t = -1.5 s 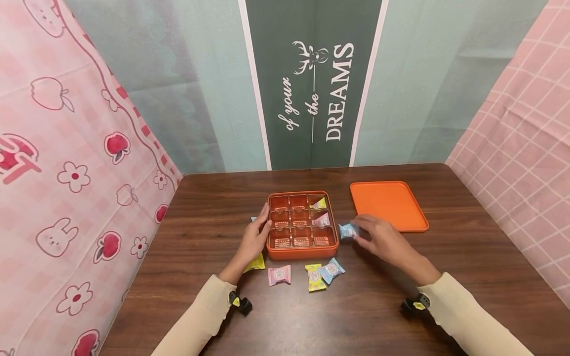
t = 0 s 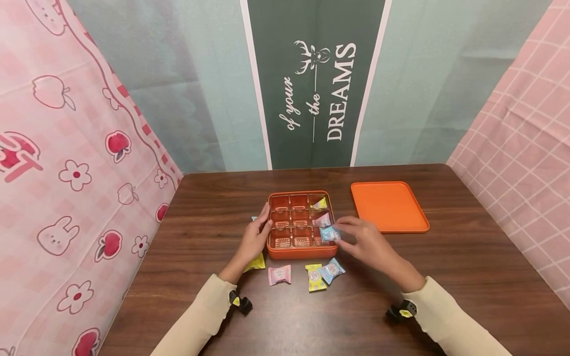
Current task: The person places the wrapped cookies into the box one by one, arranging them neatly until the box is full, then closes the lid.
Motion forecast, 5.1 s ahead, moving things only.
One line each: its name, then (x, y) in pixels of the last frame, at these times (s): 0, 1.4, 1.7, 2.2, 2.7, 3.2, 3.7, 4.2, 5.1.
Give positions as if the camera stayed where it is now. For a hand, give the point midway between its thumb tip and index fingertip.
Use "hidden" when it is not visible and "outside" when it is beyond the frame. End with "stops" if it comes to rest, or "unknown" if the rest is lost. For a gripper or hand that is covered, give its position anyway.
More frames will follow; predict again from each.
right hand: (341, 237) (332, 240) (332, 240) (332, 243) (334, 247) (339, 260) (337, 274) (340, 280) (342, 277)

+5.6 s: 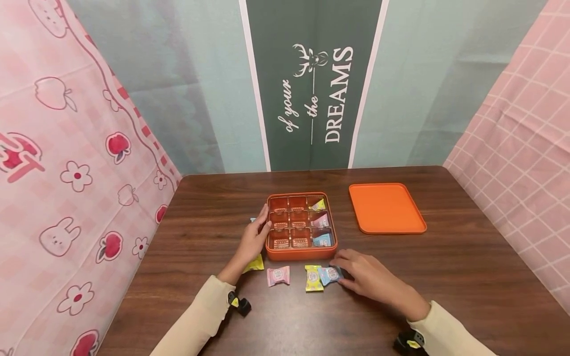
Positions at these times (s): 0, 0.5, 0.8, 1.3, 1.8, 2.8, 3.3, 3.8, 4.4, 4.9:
blue wrapped cookie: (330, 275) (330, 275) (331, 276) (329, 274) (326, 272) (320, 262) (318, 257) (317, 251) (313, 245) (309, 242)
right hand: (340, 277) (341, 278) (342, 278) (341, 276) (339, 276) (334, 266) (332, 260) (329, 254) (325, 249) (321, 246)

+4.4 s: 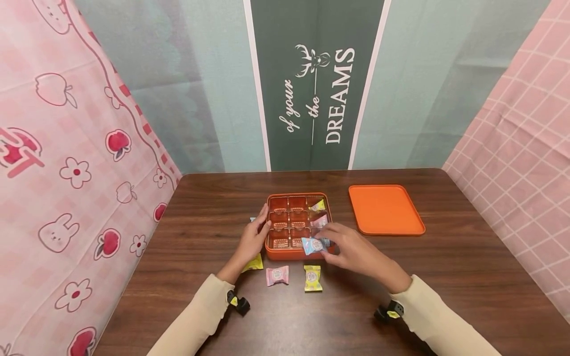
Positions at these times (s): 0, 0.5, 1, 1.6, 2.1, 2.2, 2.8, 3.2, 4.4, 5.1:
blue wrapped cookie: (313, 245) (309, 242) (307, 240) (305, 238) (303, 238) stops
right hand: (325, 250) (321, 247) (318, 244) (316, 241) (314, 242) stops

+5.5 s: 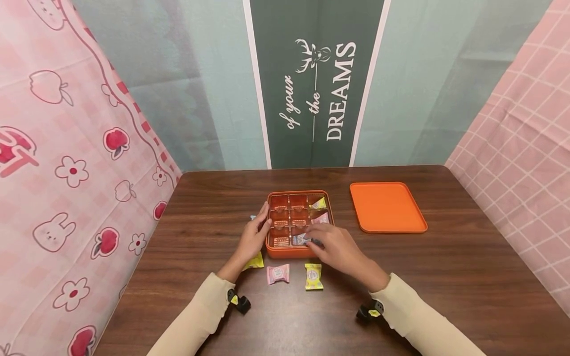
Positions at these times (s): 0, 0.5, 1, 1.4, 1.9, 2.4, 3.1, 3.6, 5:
right hand: (312, 245) (313, 251) (313, 259) (312, 268) (314, 276) (317, 279) (317, 291) (322, 287) (323, 285)

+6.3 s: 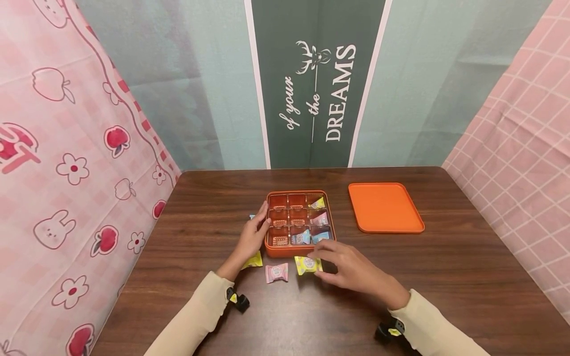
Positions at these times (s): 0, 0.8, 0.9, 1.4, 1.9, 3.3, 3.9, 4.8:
yellow wrapped cookie: (308, 265) (309, 256) (309, 255) (308, 252) (308, 248) (308, 237) (307, 231) (310, 221)
right hand: (318, 271) (317, 262) (318, 261) (317, 258) (318, 255) (316, 244) (316, 236) (317, 224)

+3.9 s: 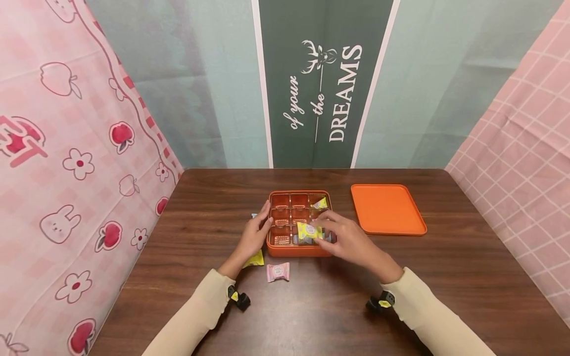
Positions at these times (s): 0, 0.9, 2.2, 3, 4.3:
yellow wrapped cookie: (310, 230) (313, 221) (309, 206) (310, 203) (306, 200)
right hand: (319, 236) (320, 224) (317, 209) (317, 207) (314, 203)

